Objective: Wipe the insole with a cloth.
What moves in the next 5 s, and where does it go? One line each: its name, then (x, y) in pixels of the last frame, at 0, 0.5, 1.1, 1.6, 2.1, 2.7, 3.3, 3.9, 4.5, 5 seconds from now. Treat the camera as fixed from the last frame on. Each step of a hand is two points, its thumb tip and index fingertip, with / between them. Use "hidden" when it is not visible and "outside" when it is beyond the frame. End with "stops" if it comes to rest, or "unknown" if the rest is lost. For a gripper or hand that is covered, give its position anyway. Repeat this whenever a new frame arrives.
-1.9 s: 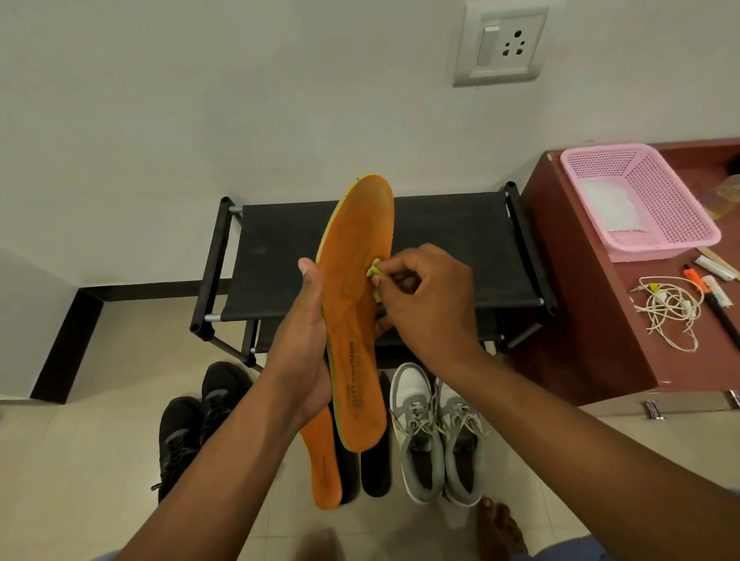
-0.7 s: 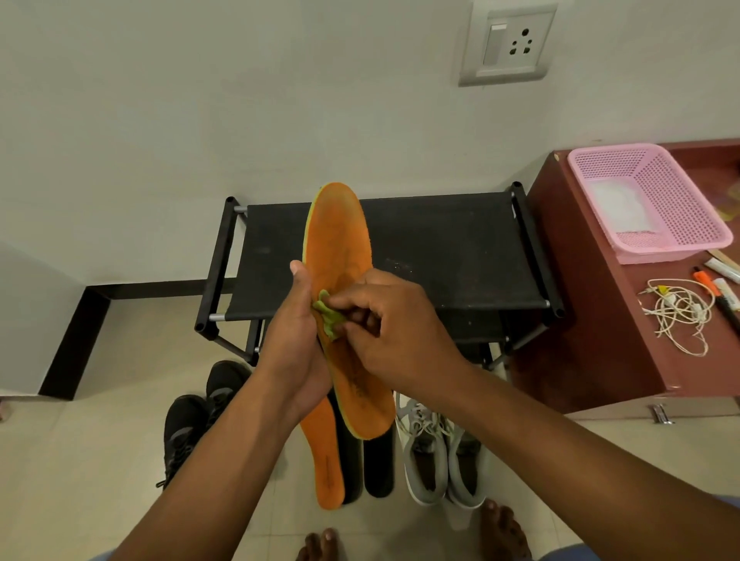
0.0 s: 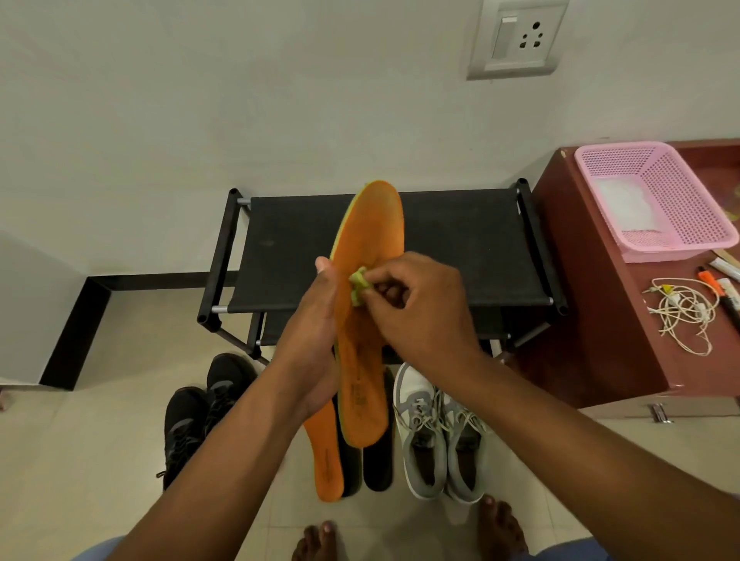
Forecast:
orange insole: (358, 317) (371, 314) (368, 311) (351, 299) (331, 286) (339, 290) (346, 312) (342, 300) (352, 306) (362, 310)
small green cloth: (358, 283) (393, 260) (394, 257) (374, 277) (325, 325) (325, 319) (342, 294) (355, 290) (366, 276) (390, 262)
left hand: (325, 262)/(381, 271) (341, 264)/(384, 268) (335, 261)/(380, 264) (313, 253)/(362, 258) (281, 247)/(337, 260) (300, 254)/(357, 273) (317, 256)/(371, 270) (314, 253)/(363, 260) (320, 258)/(370, 265) (333, 258)/(377, 264)
right hand: (361, 289)/(361, 282) (394, 265)/(397, 259) (395, 261)/(398, 258) (377, 283)/(380, 284) (333, 335)/(334, 333) (332, 326)/(333, 322) (349, 299)/(348, 294) (358, 295)/(358, 290) (368, 281)/(371, 275) (388, 265)/(393, 263)

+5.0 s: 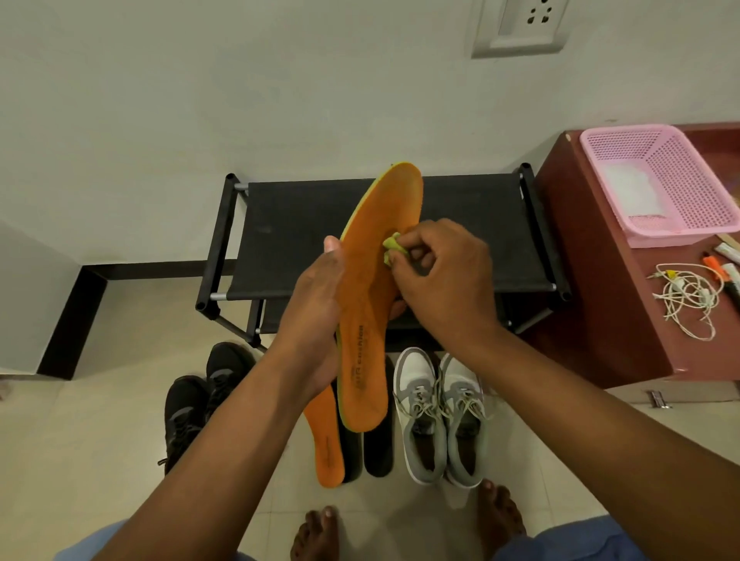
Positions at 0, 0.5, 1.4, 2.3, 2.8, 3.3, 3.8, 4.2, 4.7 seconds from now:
orange insole: (365, 295) (354, 293) (337, 288) (357, 242) (380, 237) (351, 240) (372, 242) (380, 238) (338, 231)
small green cloth: (393, 246) (362, 267) (352, 281) (351, 276) (374, 256) (328, 302) (356, 269) (374, 261) (330, 309)
left hand: (335, 241)/(380, 248) (326, 237)/(380, 254) (306, 240)/(357, 251) (320, 247)/(373, 258) (349, 258)/(399, 266) (310, 246)/(370, 259) (339, 254)/(383, 260) (342, 249)/(386, 256) (299, 238)/(346, 244)
right hand: (392, 249)/(396, 247) (364, 272)/(365, 268) (352, 285)/(356, 275) (353, 280)/(353, 271) (376, 260)/(376, 255) (332, 310)/(327, 304) (363, 274)/(358, 266) (375, 264)/(377, 261) (330, 317)/(337, 313)

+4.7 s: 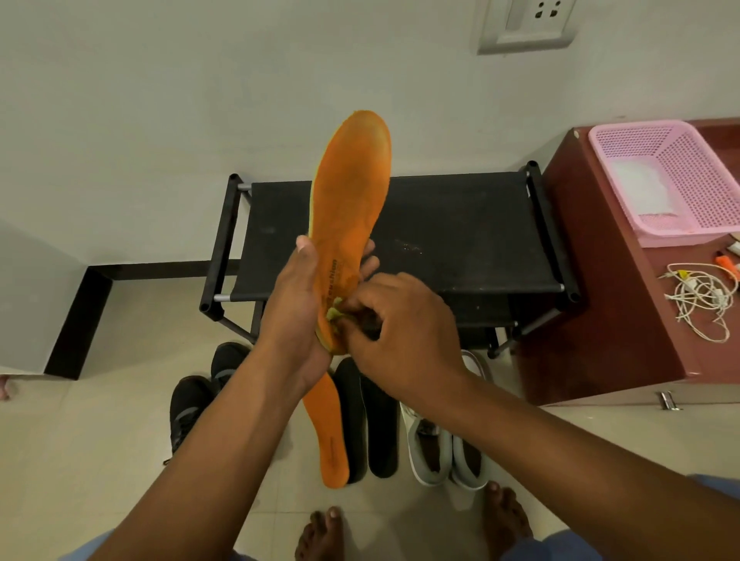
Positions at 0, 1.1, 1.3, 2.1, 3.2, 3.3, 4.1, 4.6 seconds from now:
orange insole: (342, 231) (379, 251) (386, 271) (381, 261) (355, 234) (371, 239) (363, 244) (335, 300)
small green cloth: (334, 311) (369, 274) (394, 250) (392, 263) (337, 312) (364, 284) (357, 289) (341, 334)
left hand: (302, 239)/(350, 245) (351, 260)/(391, 263) (365, 262)/(402, 256) (354, 261)/(389, 262) (317, 247)/(352, 247) (331, 253)/(368, 253) (321, 246)/(378, 254) (313, 240)/(366, 261)
right hand: (334, 319)/(341, 315) (369, 278)/(373, 273) (393, 253)/(399, 242) (394, 263)/(393, 261) (348, 313)/(347, 315) (374, 283)/(371, 287) (358, 287)/(359, 278) (340, 334)/(342, 328)

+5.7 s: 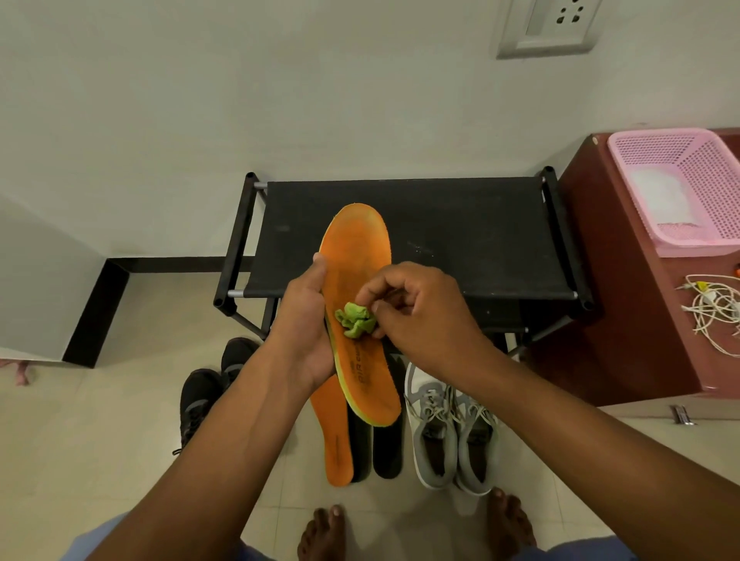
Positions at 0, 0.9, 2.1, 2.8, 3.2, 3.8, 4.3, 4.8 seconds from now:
orange insole: (345, 298) (369, 320) (363, 286) (345, 284) (373, 304) (378, 308) (388, 326) (362, 328)
small green cloth: (355, 319) (366, 299) (346, 310) (350, 319) (400, 270) (405, 270) (397, 277) hidden
left hand: (319, 255)/(375, 277) (346, 255)/(397, 273) (334, 252)/(386, 268) (305, 235)/(340, 244) (337, 246)/(373, 248) (347, 246)/(382, 252) (366, 261)/(407, 272) (349, 259)/(384, 268)
right hand: (377, 304)/(361, 300) (377, 300)/(367, 297) (360, 313)/(351, 309) (355, 321)/(355, 315) (400, 275)/(405, 267) (402, 271)/(405, 262) (393, 279)/(394, 273) (360, 306)/(355, 302)

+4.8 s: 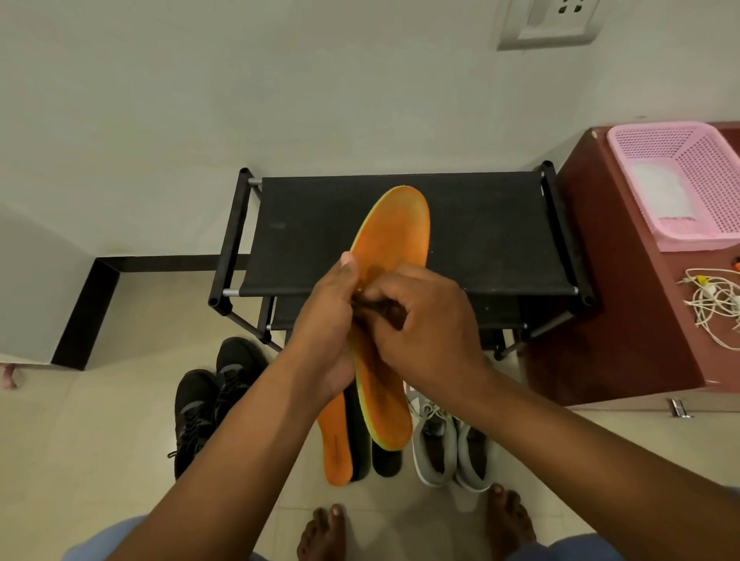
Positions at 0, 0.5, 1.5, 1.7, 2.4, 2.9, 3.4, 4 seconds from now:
orange insole: (363, 326) (371, 284) (368, 295) (338, 275) (274, 252) (229, 260) (276, 426) (299, 433)
small green cloth: hidden hidden (383, 286) (344, 326) (322, 368) (335, 330) (335, 374) (322, 381)
left hand: (350, 255)/(385, 264) (353, 252)/(388, 261) (335, 244)/(368, 246) (296, 234)/(332, 241) (221, 225)/(263, 223) (179, 217)/(218, 210) (254, 416)/(265, 405) (282, 429)/(276, 417)
right hand: (362, 304)/(357, 300) (359, 317)/(348, 311) (381, 288)/(384, 281) (348, 330)/(349, 319) (326, 370)/(324, 357) (343, 333)/(339, 326) (341, 373)/(332, 364) (330, 381)/(319, 369)

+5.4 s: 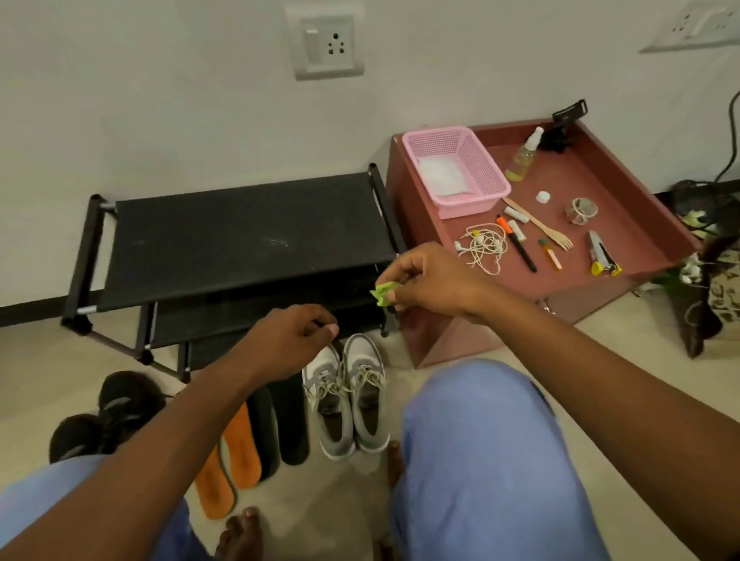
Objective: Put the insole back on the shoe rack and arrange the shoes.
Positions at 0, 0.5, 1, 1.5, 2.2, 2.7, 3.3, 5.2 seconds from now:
small green cloth: (384, 293) (462, 388) (485, 364) (470, 363) (465, 172) (455, 182) (441, 196) hidden
black insole: (290, 414) (290, 414) (290, 414) (290, 414) (290, 414) (290, 414) (290, 414) (278, 401)
left hand: (334, 326)/(340, 325) (344, 319)/(344, 314) (317, 343)/(325, 327) (362, 317)/(368, 314) (352, 325)/(363, 322) (352, 319)/(360, 318) (294, 331)/(282, 332) (278, 412)/(279, 419)
right hand: (387, 298)/(381, 292) (471, 392)/(462, 391) (496, 371)/(490, 363) (469, 360)/(463, 354) (467, 172)/(467, 168) (445, 168)/(437, 165) (281, 315)/(287, 310) (280, 409)/(284, 416)

